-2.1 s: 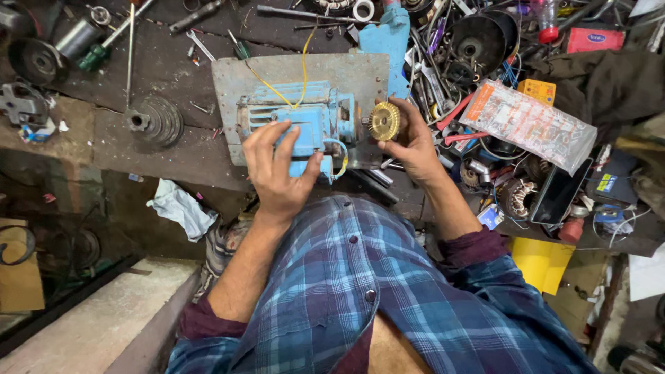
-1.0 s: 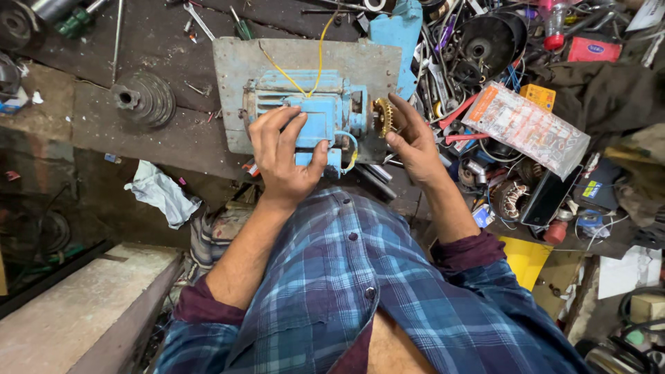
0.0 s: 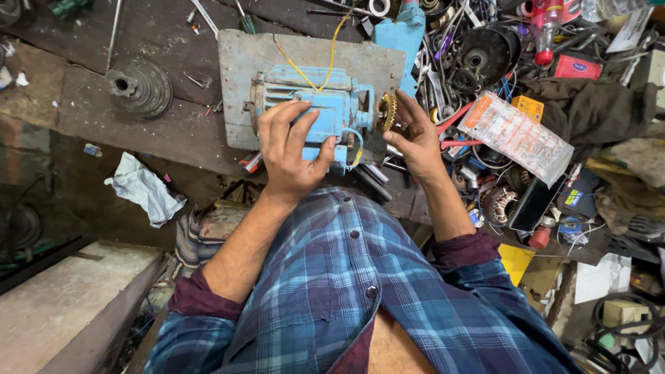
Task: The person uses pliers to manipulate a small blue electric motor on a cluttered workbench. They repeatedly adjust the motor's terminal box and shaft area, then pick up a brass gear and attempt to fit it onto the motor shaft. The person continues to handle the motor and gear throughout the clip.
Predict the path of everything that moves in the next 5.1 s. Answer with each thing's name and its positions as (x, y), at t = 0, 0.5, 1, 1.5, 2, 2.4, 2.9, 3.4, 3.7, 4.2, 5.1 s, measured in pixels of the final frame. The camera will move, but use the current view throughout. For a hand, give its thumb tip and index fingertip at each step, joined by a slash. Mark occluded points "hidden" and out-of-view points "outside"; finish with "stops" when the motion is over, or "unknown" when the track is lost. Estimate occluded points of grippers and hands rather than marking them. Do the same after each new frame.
small blue electric motor: (313, 111) (313, 110) (313, 112) (313, 112) (322, 110) (321, 113) (320, 115) (307, 118) (279, 120) (222, 115) (192, 91)
brass gear: (388, 112) (386, 113) (384, 114) (384, 113) (413, 113) (403, 128) (406, 117) (401, 141) (399, 157) (390, 170) (368, 166)
grey rectangular base board: (311, 92) (311, 92) (311, 92) (311, 92) (311, 92) (311, 92) (311, 92) (315, 110) (309, 122) (287, 97) (287, 97)
left hand: (332, 135)/(314, 113) (332, 135)/(314, 113) (333, 136)/(315, 114) (331, 137)/(313, 115) (332, 151)/(294, 115) (364, 157)/(349, 103) (359, 181)/(372, 120) (323, 186)/(342, 132) (275, 178)/(291, 122) (236, 169)/(191, 57) (241, 115)/outside
right hand: (382, 136)/(397, 93) (382, 134)/(392, 95) (379, 135)/(389, 96) (379, 136)/(387, 91) (414, 117)/(417, 95) (416, 118)/(398, 117) (419, 106)/(393, 98) (415, 128)/(390, 127) (415, 149)/(390, 144) (405, 163)/(385, 156) (378, 163)/(371, 147)

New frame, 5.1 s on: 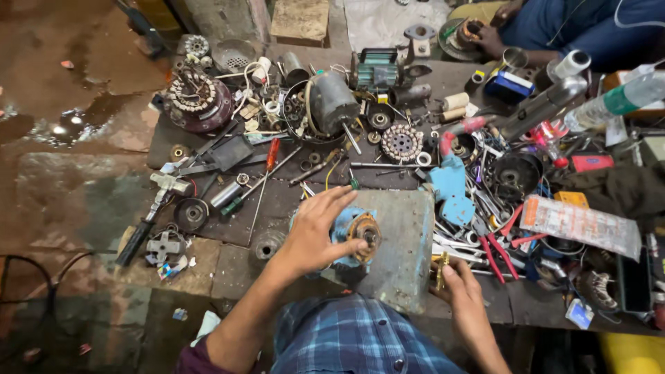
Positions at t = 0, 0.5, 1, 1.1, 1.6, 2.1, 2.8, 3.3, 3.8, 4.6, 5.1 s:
small blue electric motor: (338, 237) (339, 244) (343, 229) (346, 229) (340, 227) (335, 225) (319, 226) (320, 224) (313, 222) stops
brass gear: (442, 272) (450, 246) (403, 235) (405, 234) (395, 234) (370, 233) (348, 230) (346, 229) (338, 227) (332, 231) (332, 231)
left hand: (364, 245)/(353, 191) (365, 245)/(361, 219) (367, 249)/(365, 216) (367, 249)/(363, 221) (362, 246)/(354, 226) (348, 243)/(336, 225) (329, 243)/(320, 224) (326, 242)/(319, 219) (320, 242)/(321, 213) (321, 247)/(319, 220) (321, 249)/(318, 221)
right hand: (449, 267)/(439, 258) (432, 260)/(456, 226) (397, 258)/(412, 214) (399, 259)/(410, 215) (393, 261)/(409, 213) (372, 257)/(389, 213) (338, 251)/(359, 210) (334, 250)/(358, 211) (327, 249)/(350, 209) (324, 254)/(342, 209) (327, 255)/(341, 210)

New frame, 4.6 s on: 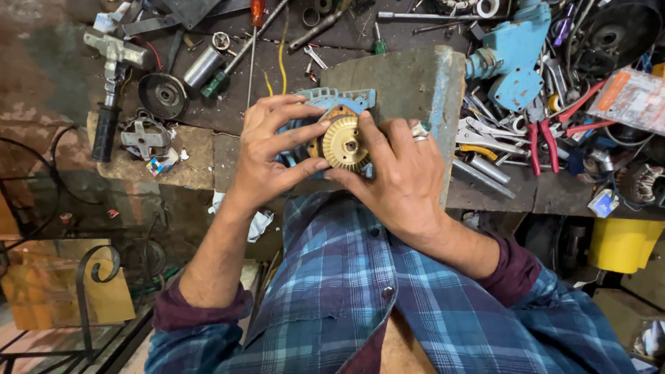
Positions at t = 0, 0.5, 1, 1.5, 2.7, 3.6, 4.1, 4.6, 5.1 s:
small blue electric motor: (312, 132) (312, 129) (309, 131) (311, 126) (309, 140) (322, 142) (319, 140) (313, 142) (312, 147)
brass gear: (346, 144) (345, 144) (338, 146) (339, 145) (340, 152) (345, 154) (343, 153) (337, 154) (339, 158)
left hand: (329, 166)/(327, 126) (329, 167)/(325, 127) (325, 170)/(318, 127) (328, 173)/(324, 126) (332, 179)/(329, 126) (340, 177)/(338, 126) (336, 176)/(334, 126) (339, 186)/(331, 124) (338, 193)/(335, 130)
right hand: (333, 175)/(362, 113) (338, 177)/(362, 114) (335, 175)/(352, 114) (336, 177)/(354, 115) (337, 181)/(355, 121) (342, 185)/(362, 125) (345, 185)/(360, 128) (343, 184)/(353, 131) (340, 188)/(354, 135)

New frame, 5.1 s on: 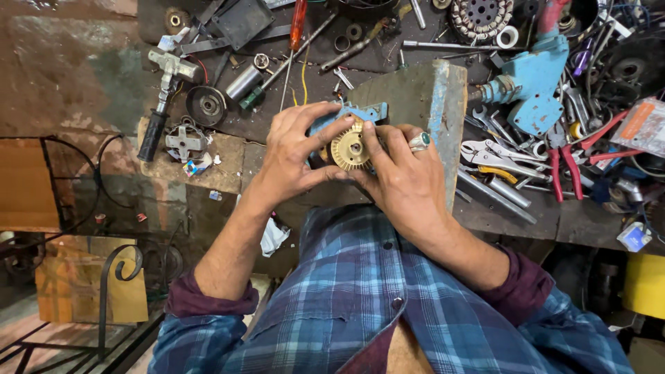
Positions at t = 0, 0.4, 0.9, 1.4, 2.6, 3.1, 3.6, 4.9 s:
small blue electric motor: (328, 135) (329, 135) (328, 134) (323, 133) (381, 142) (376, 146) (342, 144) (337, 128)
brass gear: (352, 146) (350, 149) (353, 148) (345, 148) (476, 123) (465, 128) (452, 112) (429, 109)
left hand: (350, 180)/(350, 120) (349, 177)/(348, 122) (350, 183)/(346, 117) (345, 176)/(343, 118) (408, 171)/(407, 120) (403, 168)/(409, 140) (405, 155)/(396, 134) (378, 129)/(382, 116)
right hand: (351, 175)/(367, 124) (357, 178)/(368, 132) (359, 176)/(367, 131) (352, 179)/(360, 128) (456, 151)/(510, 110) (453, 155)/(496, 114) (437, 146)/(478, 105) (417, 143)/(463, 96)

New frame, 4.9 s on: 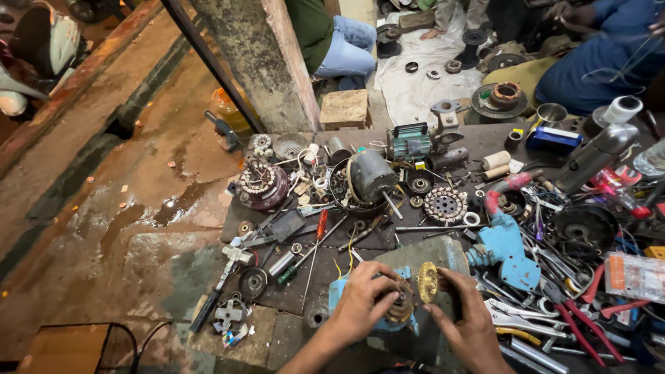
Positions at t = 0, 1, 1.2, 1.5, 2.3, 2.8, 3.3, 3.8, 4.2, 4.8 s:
small blue electric motor: (369, 301) (358, 303) (355, 309) (357, 316) (370, 307) (364, 309) (362, 297) (374, 297) (386, 288) (406, 290)
brass gear: (427, 283) (426, 284) (424, 285) (416, 291) (430, 281) (437, 283) (427, 278) (441, 277) (455, 271) (479, 277)
left hand: (396, 299)/(397, 289) (392, 302)/(392, 296) (390, 303)/(391, 297) (383, 305)/(384, 299) (400, 295)/(402, 286) (412, 308)/(405, 292) (405, 297)/(398, 285) (412, 298)/(407, 283) (422, 294)/(421, 282) (434, 298)/(431, 280)
right hand: (427, 309)/(445, 272) (427, 310)/(442, 273) (427, 310)/(442, 273) (420, 316)/(433, 277) (432, 307)/(446, 268) (436, 306)/(453, 271) (428, 303)/(443, 268) (442, 301)/(458, 265) (450, 296)/(471, 262) (473, 300)/(499, 272)

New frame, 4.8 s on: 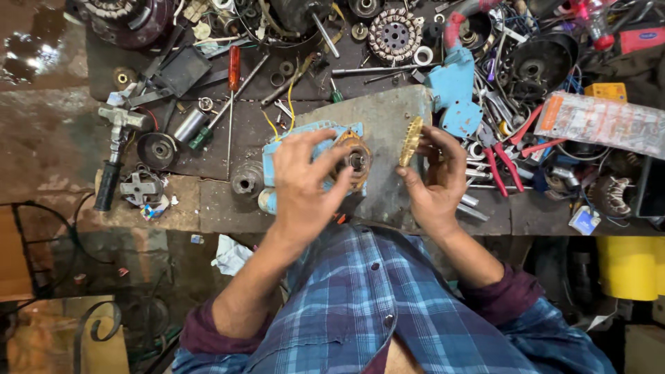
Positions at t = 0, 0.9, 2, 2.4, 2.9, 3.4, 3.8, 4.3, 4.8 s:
small blue electric motor: (312, 166) (365, 166) (372, 166) stops
brass gear: (410, 141) (470, 157) (476, 169) stops
left hand: (348, 173)/(344, 151) (393, 195)/(398, 144) (392, 198)/(400, 148) (392, 200)/(396, 152) stops
right hand: (400, 166)/(437, 133) (451, 177)/(456, 168) (404, 175)/(402, 167) (408, 176)/(404, 168) (408, 175)/(404, 167) (403, 176)/(401, 169) (404, 177)/(404, 171) (405, 172)/(402, 169) (398, 178)/(399, 168)

